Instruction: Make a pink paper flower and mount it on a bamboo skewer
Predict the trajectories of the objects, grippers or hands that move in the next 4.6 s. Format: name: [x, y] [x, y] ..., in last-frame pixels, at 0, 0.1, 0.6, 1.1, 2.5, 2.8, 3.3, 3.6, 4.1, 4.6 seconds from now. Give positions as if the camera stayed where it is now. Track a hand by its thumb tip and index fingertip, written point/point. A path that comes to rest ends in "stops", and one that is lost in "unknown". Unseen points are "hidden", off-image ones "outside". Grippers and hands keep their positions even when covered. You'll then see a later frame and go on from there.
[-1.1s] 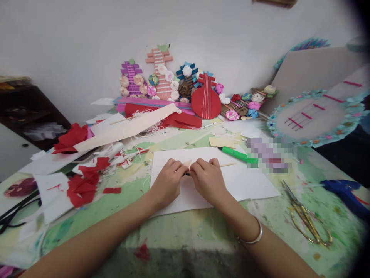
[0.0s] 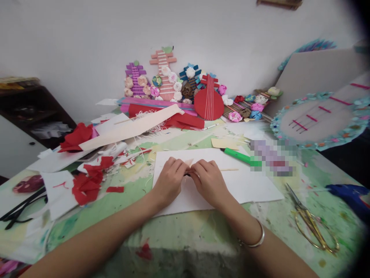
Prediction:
pale pink paper flower: [188, 164] [189, 163] [189, 162] [187, 185] [188, 182] [188, 181] [187, 178] [187, 178] [187, 177] [184, 183]
thin bamboo skewer: [223, 170] [223, 172] [225, 175] [206, 178] [205, 178] stops
left hand: [184, 171]/[188, 174] [185, 170]/[188, 173] [185, 170]/[186, 169] [191, 183]/[188, 175] [191, 184]/[187, 177] [191, 182]/[188, 176] [192, 181]/[188, 179] [190, 181]/[188, 179] [190, 182]/[189, 178] [188, 172]/[188, 165]
right hand: [192, 169]/[193, 174] [192, 169]/[192, 173] [196, 170]/[187, 170] [194, 178]/[193, 182] stops

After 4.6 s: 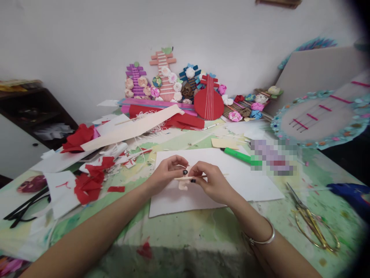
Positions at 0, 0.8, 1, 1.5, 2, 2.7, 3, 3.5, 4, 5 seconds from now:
pale pink paper flower: [183, 183] [184, 182] [185, 180] [184, 177] [187, 178] [187, 180] [186, 180] [187, 178] [188, 179] [180, 171]
thin bamboo skewer: [203, 177] [202, 175] [202, 174] [202, 174] [202, 175] [202, 174] [201, 174] [202, 173] [205, 173] [208, 165]
left hand: [188, 172]/[187, 165] [188, 172]/[189, 171] [188, 169]/[186, 170] [189, 167]/[185, 168] [190, 175]/[187, 169] [191, 174]/[186, 170] [191, 174]/[186, 171] [187, 167]/[187, 169] [185, 172]/[192, 170] [176, 165]/[186, 165]
right hand: [196, 177]/[191, 179] [195, 176]/[191, 177] [195, 175]/[192, 176] [195, 175]/[193, 176] [196, 177]/[195, 177] [196, 175]/[194, 177] [196, 175]/[194, 177] [195, 175]/[195, 176] [197, 173]/[197, 175] [217, 167]/[210, 166]

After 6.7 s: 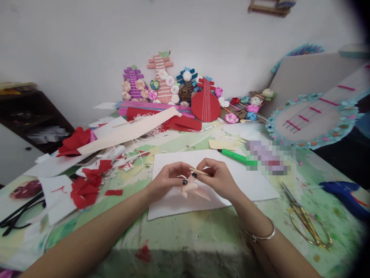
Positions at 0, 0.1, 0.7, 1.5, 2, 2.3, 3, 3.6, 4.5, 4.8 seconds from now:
pale pink paper flower: [191, 188] [190, 190] [191, 184] [187, 178] [189, 177] [189, 184] [194, 174] stops
thin bamboo skewer: [205, 174] [204, 174] [202, 176] [201, 172] [203, 168] [201, 173] [201, 167] [201, 166] [202, 164] [203, 164]
left hand: [189, 181]/[194, 172] [191, 182]/[193, 176] [192, 180]/[188, 177] [187, 168]/[184, 170] [189, 170]/[185, 172] [190, 173]/[185, 174] [189, 178]/[189, 175] [187, 173]/[185, 174] [189, 172]/[187, 176] [189, 176]/[186, 177]
right hand: [195, 175]/[200, 175] [194, 176]/[199, 176] [190, 178]/[194, 173] [192, 174]/[195, 170] [196, 170]/[198, 168] [192, 175]/[192, 173] [195, 169]/[197, 166] [196, 168]/[198, 165] [198, 165]/[201, 159] [198, 166]/[201, 159]

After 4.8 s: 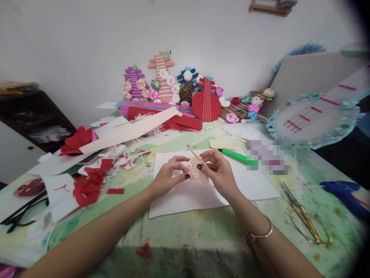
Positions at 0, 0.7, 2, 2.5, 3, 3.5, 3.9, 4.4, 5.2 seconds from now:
pale pink paper flower: [195, 171] [187, 185] [185, 189] [188, 187] [191, 186] [187, 170] [182, 163] [183, 163] [185, 177]
thin bamboo skewer: [203, 163] [199, 170] [204, 172] [203, 171] stops
left hand: [190, 175]/[186, 176] [190, 173]/[188, 171] [189, 172]/[190, 175] [188, 176]/[194, 172] [188, 180]/[191, 172] [188, 177]/[190, 175] [187, 176]/[190, 177] [183, 176]/[192, 176] [183, 181]/[191, 177]
right hand: [199, 165]/[202, 158] [192, 173]/[191, 168] [197, 172]/[187, 168] [193, 173]/[195, 175] [192, 174]/[196, 174] [193, 176]/[196, 175] stops

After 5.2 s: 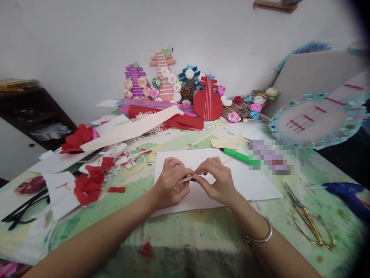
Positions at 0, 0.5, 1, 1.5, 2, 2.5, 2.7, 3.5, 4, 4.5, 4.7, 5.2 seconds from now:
pale pink paper flower: [188, 176] [188, 170] [187, 179] [191, 184] [189, 184] [188, 181] [188, 183] [187, 187] [186, 188] [184, 189] [184, 189] [187, 189]
left hand: [185, 180]/[194, 176] [185, 179]/[195, 176] [188, 181]/[196, 175] [191, 176]/[196, 173] [190, 175]/[196, 173] [190, 178]/[196, 172] [189, 178]/[195, 172] [191, 174]/[193, 174] stops
right hand: [196, 176]/[197, 176] [195, 175]/[198, 176] [195, 173]/[200, 174] [197, 171]/[200, 175] [196, 172]/[200, 175] [196, 172]/[200, 174] [196, 171]/[200, 174] [196, 168]/[203, 180] stops

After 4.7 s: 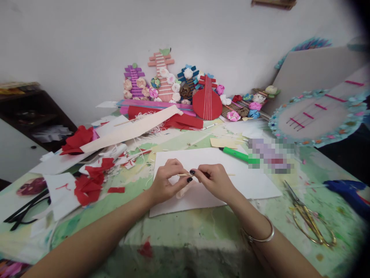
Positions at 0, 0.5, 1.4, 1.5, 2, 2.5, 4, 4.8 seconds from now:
pale pink paper flower: [183, 188] [185, 188] [184, 189] [184, 189] [187, 188] [189, 186] [189, 174] [190, 173]
left hand: [190, 178]/[191, 178] [189, 175]/[191, 175] [189, 174]/[190, 178] [189, 174]/[191, 178] [189, 179]/[196, 173] [190, 179]/[198, 172] [186, 183]/[192, 180] [188, 182]/[194, 178]
right hand: [193, 171]/[204, 183] [193, 169]/[202, 182] [193, 171]/[202, 181] [193, 171]/[200, 181] [192, 174]/[198, 178] [192, 173]/[200, 175] [192, 177]/[199, 177] [193, 177]/[202, 177]

